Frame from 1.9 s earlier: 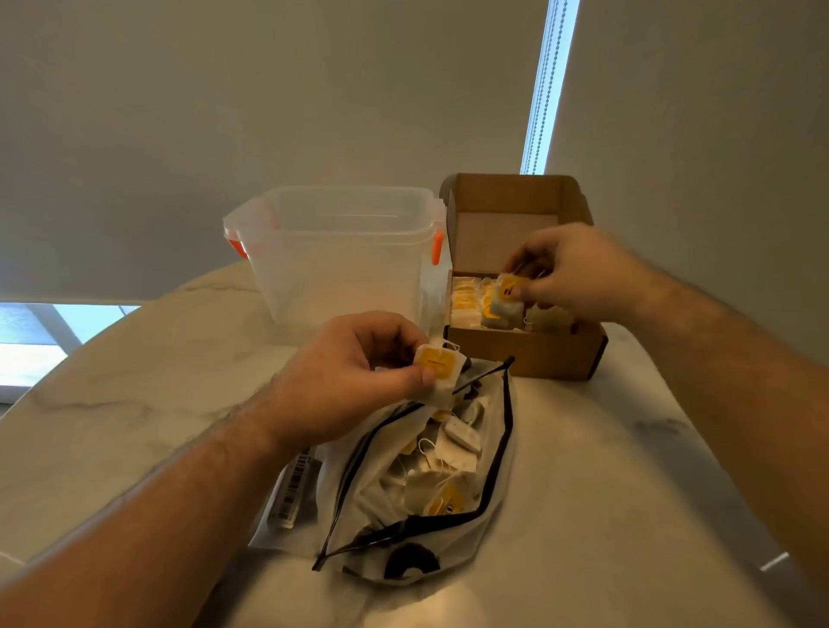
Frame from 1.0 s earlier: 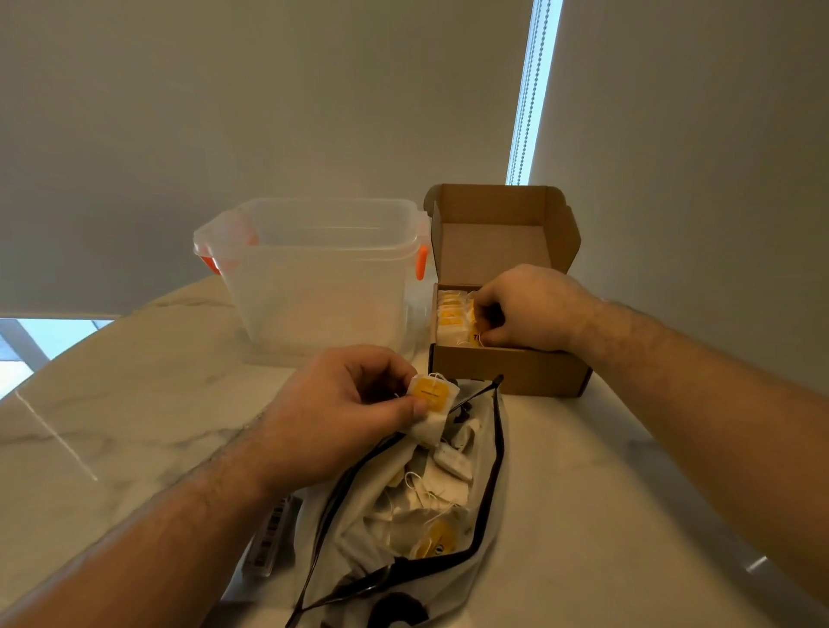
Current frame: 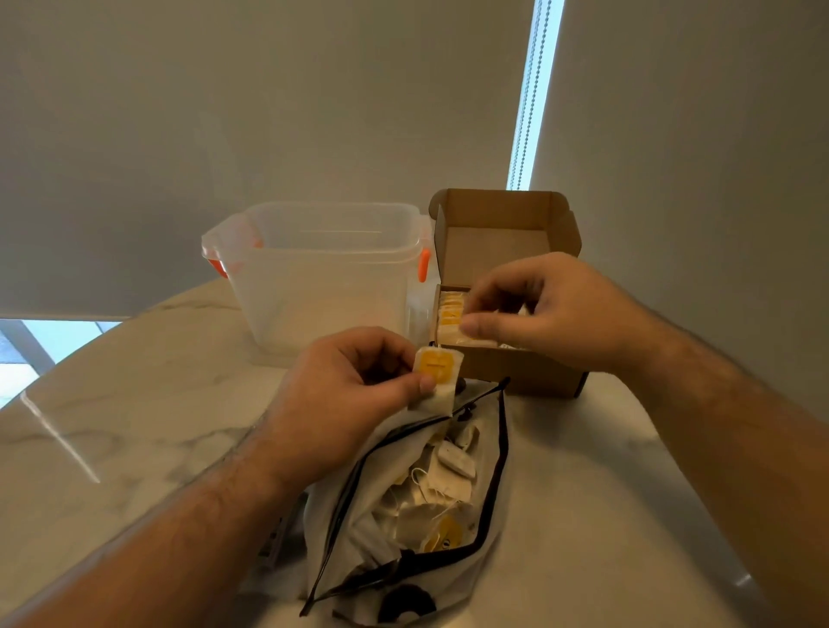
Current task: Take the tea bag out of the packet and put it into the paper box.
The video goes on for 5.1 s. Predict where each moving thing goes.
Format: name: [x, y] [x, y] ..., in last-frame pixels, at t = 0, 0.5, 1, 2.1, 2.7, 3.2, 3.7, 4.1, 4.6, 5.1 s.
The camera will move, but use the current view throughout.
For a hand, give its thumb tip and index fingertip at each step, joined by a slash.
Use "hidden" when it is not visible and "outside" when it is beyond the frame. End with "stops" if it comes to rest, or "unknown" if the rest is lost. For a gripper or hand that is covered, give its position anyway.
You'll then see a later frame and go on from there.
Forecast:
tea bag with yellow tag: [437, 377] [496, 288] [485, 323] [478, 319] [483, 323] [487, 327] hidden hidden hidden hidden
tea bag with yellow tag: hidden hidden hidden [445, 399] [432, 345] [496, 283] [485, 331] [479, 332] stops
left hand: [431, 384]/[427, 369] [458, 448]/[467, 426] [457, 457]/[483, 428] [408, 391]/[432, 371] [421, 362]/[432, 363] [444, 353]/[449, 328] [447, 349]/[461, 332] [445, 354]/[461, 336] stops
right hand: [462, 323]/[461, 314] [502, 282]/[499, 263] [487, 325]/[479, 308] [472, 336]/[477, 333] [467, 323]/[454, 317] [498, 281]/[496, 268] [482, 337]/[475, 319] [482, 341]/[475, 328] [474, 343]/[474, 329] [479, 344]/[482, 334]

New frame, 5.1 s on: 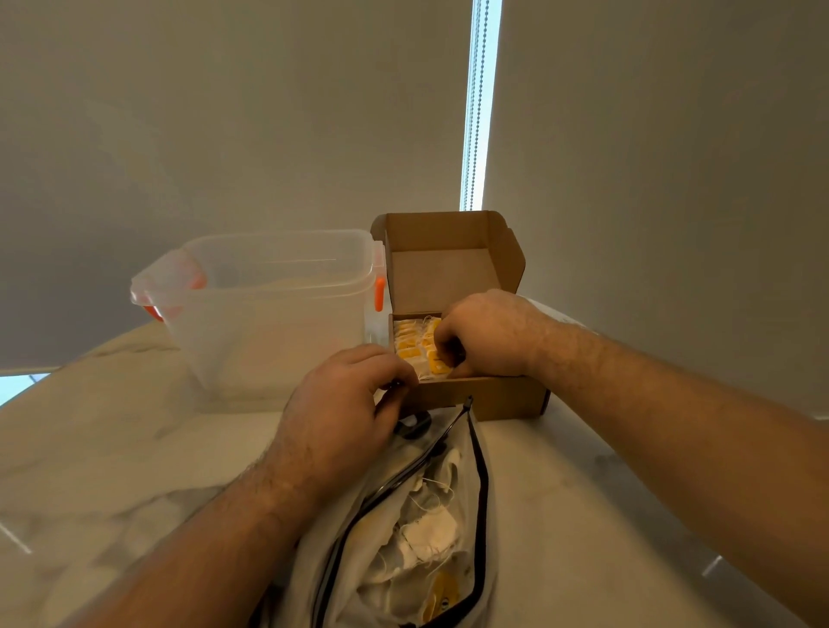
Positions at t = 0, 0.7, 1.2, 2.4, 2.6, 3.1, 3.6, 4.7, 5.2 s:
translucent zip packet with black trim: [395, 531] [395, 531] [395, 531] [362, 528] [361, 529] [385, 551] stops
tea bag with yellow tag: [439, 363] [427, 366] [430, 366] [459, 394] [459, 394] [459, 394] [459, 394] hidden hidden
tea bag with yellow tag: hidden hidden hidden hidden hidden [388, 435] [374, 416] [459, 361] [450, 367]
tea bag with yellow tag: hidden hidden hidden [426, 548] [420, 516] [416, 460] [423, 464] [429, 525] [429, 525]
left hand: [403, 388]/[419, 372] [403, 389]/[413, 376] [403, 388]/[413, 376] [339, 476]/[342, 448] [355, 490]/[345, 467] [382, 450]/[385, 457] [361, 424]/[370, 429] [418, 387]/[419, 373] [416, 386]/[418, 373]
right hand: [442, 370]/[445, 360] [424, 373]/[421, 377] [422, 358]/[434, 372] [420, 566]/[396, 539] [419, 520]/[404, 498] [426, 450]/[406, 404] [434, 448]/[422, 418] [458, 350]/[444, 335] [456, 375]/[441, 366]

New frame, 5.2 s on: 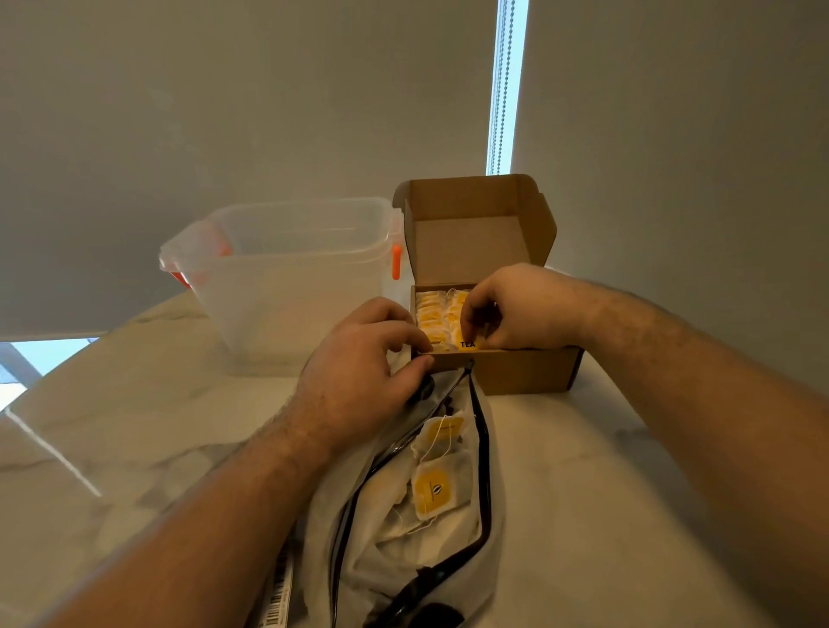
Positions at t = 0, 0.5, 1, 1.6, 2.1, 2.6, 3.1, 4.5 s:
tea bag with yellow tag: [439, 435] [439, 435] [439, 435] [438, 343] [473, 324] [465, 332] stops
left hand: [432, 354]/[434, 341] [429, 356]/[434, 344] [425, 353]/[427, 345] [447, 374]/[446, 362] [427, 354]/[436, 340] stops
right hand: [474, 345]/[459, 336] [468, 342]/[459, 335] [451, 362]/[446, 357] [452, 346]/[447, 326] [479, 318]/[473, 307] [468, 335]/[469, 311] [471, 345]/[458, 340] [470, 345]/[462, 342]

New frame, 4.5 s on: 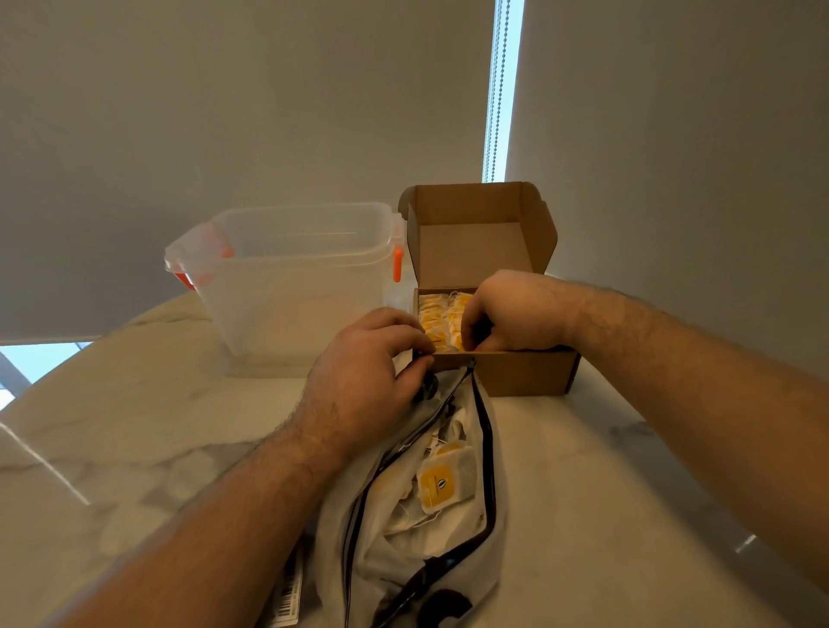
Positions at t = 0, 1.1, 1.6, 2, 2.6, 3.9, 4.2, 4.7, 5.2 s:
tea bag with yellow tag: [444, 480] [440, 402] [460, 343] [498, 278] [468, 335] [464, 337] [464, 337] [464, 337] hidden
tea bag with yellow tag: hidden [445, 438] [445, 438] [445, 438] [445, 438] [445, 438] [445, 438] [445, 438] [452, 401]
left hand: [429, 354]/[437, 343] [438, 393]/[443, 384] [451, 331]/[450, 313] [429, 346]/[433, 337] [431, 348]/[433, 339] [427, 347]/[431, 341] [427, 347]/[431, 341] [443, 354]/[438, 349] [453, 383]/[450, 378]
right hand: [469, 345]/[461, 343] [439, 424]/[436, 408] [455, 353]/[454, 347] [496, 281]/[493, 271] [464, 341]/[464, 325] [469, 291]/[462, 303] [461, 271]/[456, 304] [498, 251]/[494, 276] [466, 372]/[462, 353]

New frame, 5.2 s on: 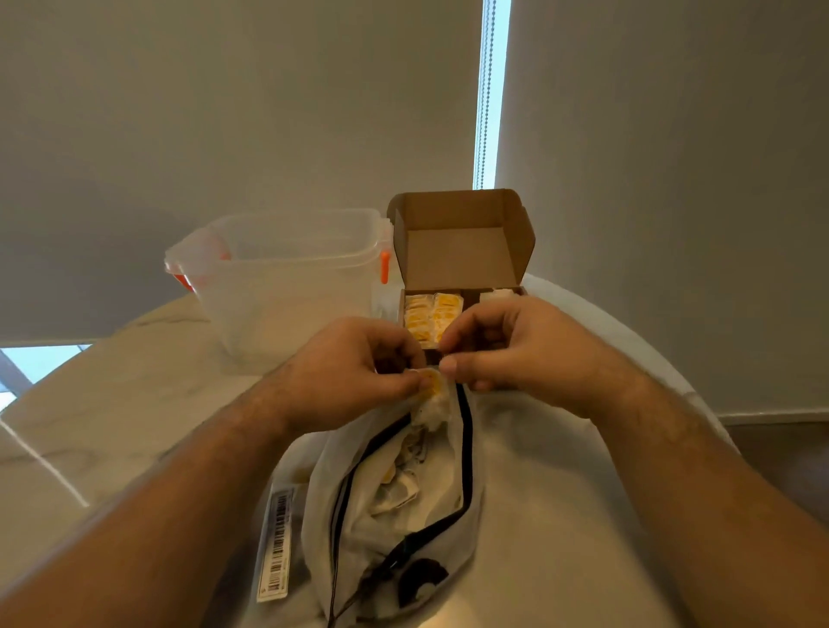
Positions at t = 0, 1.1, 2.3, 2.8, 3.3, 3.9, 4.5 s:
translucent zip packet with black trim: [389, 505] [389, 505] [389, 505] [389, 505] [389, 505] [381, 463] [373, 478]
tea bag with yellow tag: [431, 395] [447, 335] [453, 343] [453, 343] [453, 343] hidden hidden
plain white tea bag: hidden hidden hidden hidden hidden [437, 411] [446, 374]
left hand: [432, 378]/[429, 373] [408, 349]/[418, 337] [409, 351]/[417, 339] [412, 353]/[418, 341] [414, 348]/[412, 331] [358, 382]/[365, 375] [384, 389]/[387, 367]
right hand: [442, 366]/[439, 349] [452, 334]/[445, 325] [477, 302]/[459, 317] [432, 270]/[448, 303] [449, 258]/[467, 280] [450, 419]/[431, 406] [440, 349]/[438, 347]

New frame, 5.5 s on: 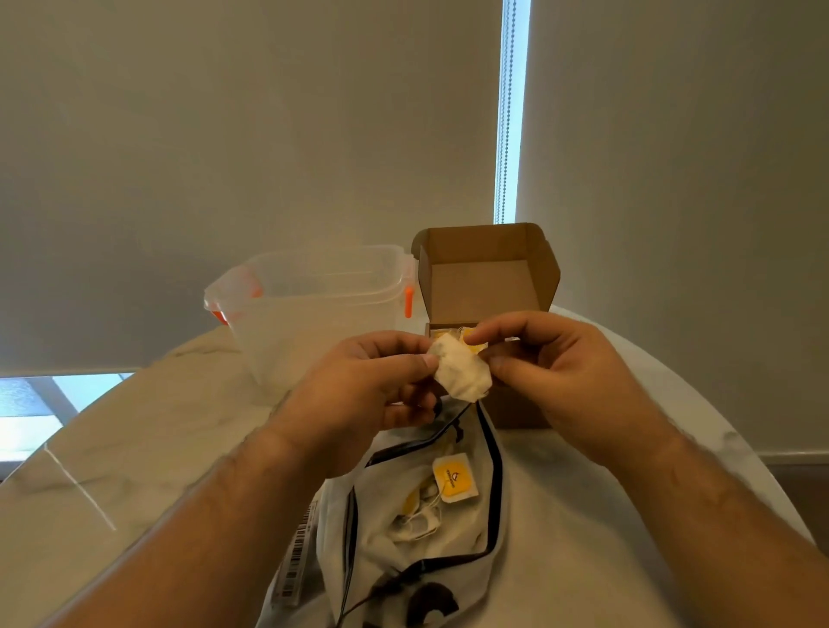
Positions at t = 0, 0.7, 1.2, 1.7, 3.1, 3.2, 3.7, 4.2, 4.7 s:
translucent zip packet with black trim: [408, 524] [408, 524] [408, 524] [408, 524] [376, 498] [364, 489] [356, 507] [350, 462] [359, 455]
plain white tea bag: [460, 368] [499, 329] [532, 360] [525, 361] [531, 370] stops
left hand: [428, 365]/[442, 358] [468, 359]/[467, 349] [449, 383]/[449, 374] [448, 386]/[454, 375] [341, 427]/[339, 438] [323, 415]/[323, 421] [276, 521]/[263, 541] [280, 474]/[289, 425] [266, 455]/[290, 425]
right hand: [489, 365]/[470, 337] [510, 312]/[503, 295] [535, 346]/[525, 335] [538, 370]/[530, 367] [433, 526]/[410, 460] [425, 536]/[399, 469] [402, 462]/[408, 451] [412, 426]/[394, 411] [421, 405]/[388, 406]

